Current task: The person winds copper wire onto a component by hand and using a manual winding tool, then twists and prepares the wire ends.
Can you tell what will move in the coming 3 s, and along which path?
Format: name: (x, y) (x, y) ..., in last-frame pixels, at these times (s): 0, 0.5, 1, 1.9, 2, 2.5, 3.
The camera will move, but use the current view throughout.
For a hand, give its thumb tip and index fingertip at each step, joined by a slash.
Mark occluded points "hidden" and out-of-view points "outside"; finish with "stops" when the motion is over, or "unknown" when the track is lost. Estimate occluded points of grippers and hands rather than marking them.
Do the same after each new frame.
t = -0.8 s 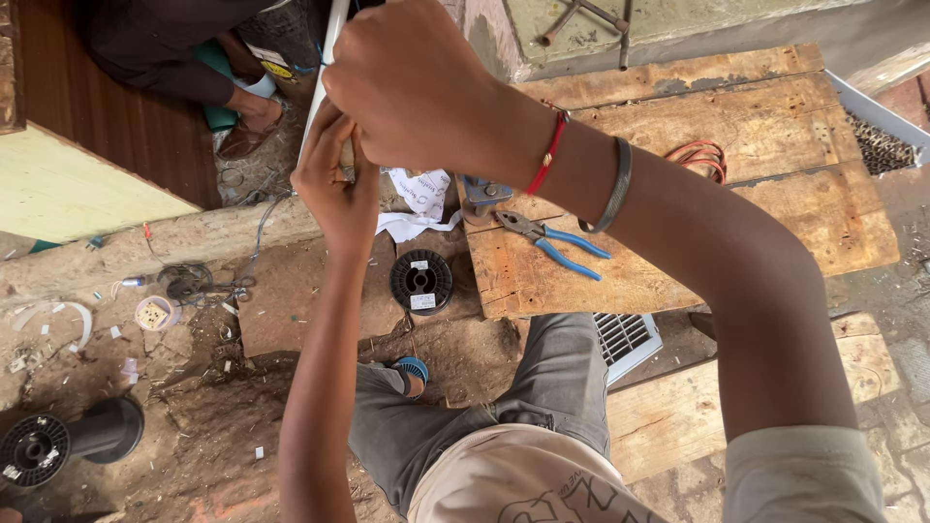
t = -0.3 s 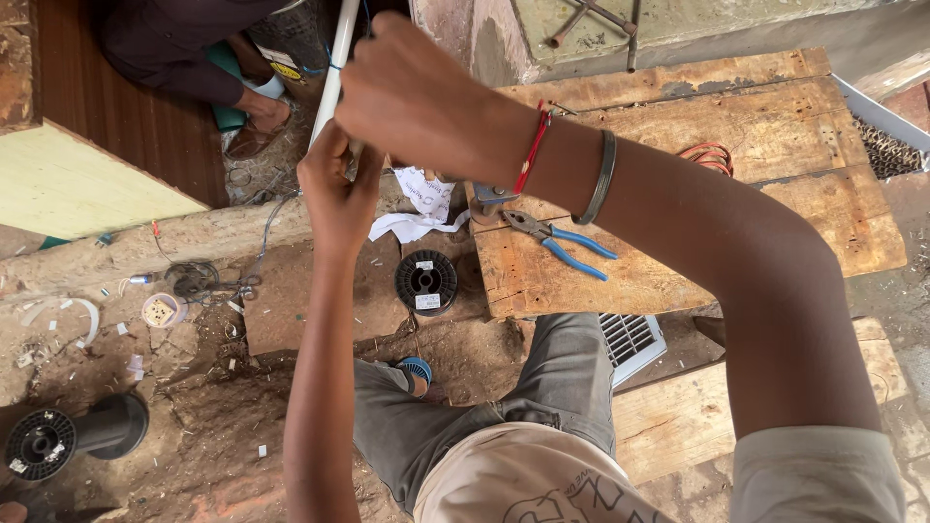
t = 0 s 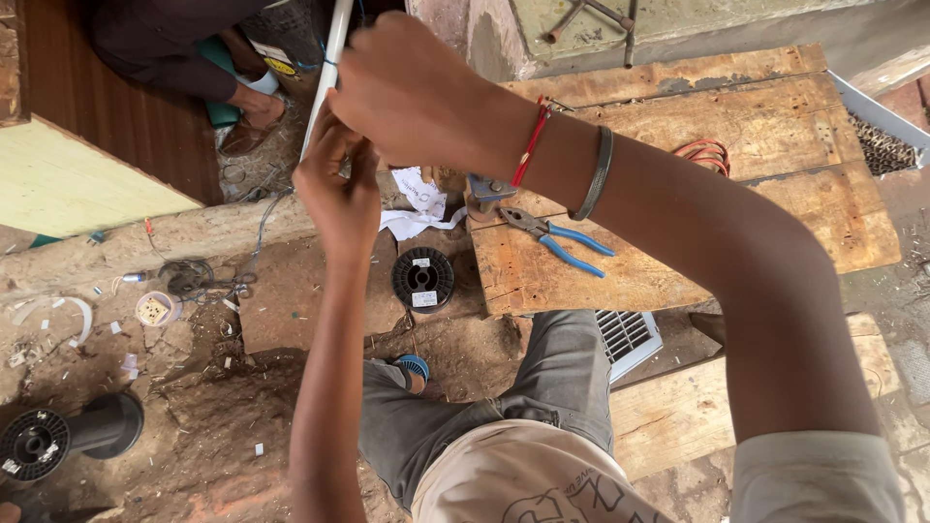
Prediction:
thin copper wire strand: (346, 145) (351, 151) (354, 156) (364, 184) (337, 182) (409, 175) (425, 222)
left hand: (365, 146)/(375, 133) (367, 161)/(373, 141) (385, 152)/(365, 125) (339, 168)/(378, 210) (329, 230)/(347, 199) (393, 183)/(403, 198) (358, 131)/(352, 129)
right hand: (393, 113)/(404, 119) (386, 132)/(399, 129) (393, 141)/(412, 144) (484, 312)/(480, 320) (487, 326)/(483, 333) (474, 149)/(469, 146) (446, 254)/(451, 250)

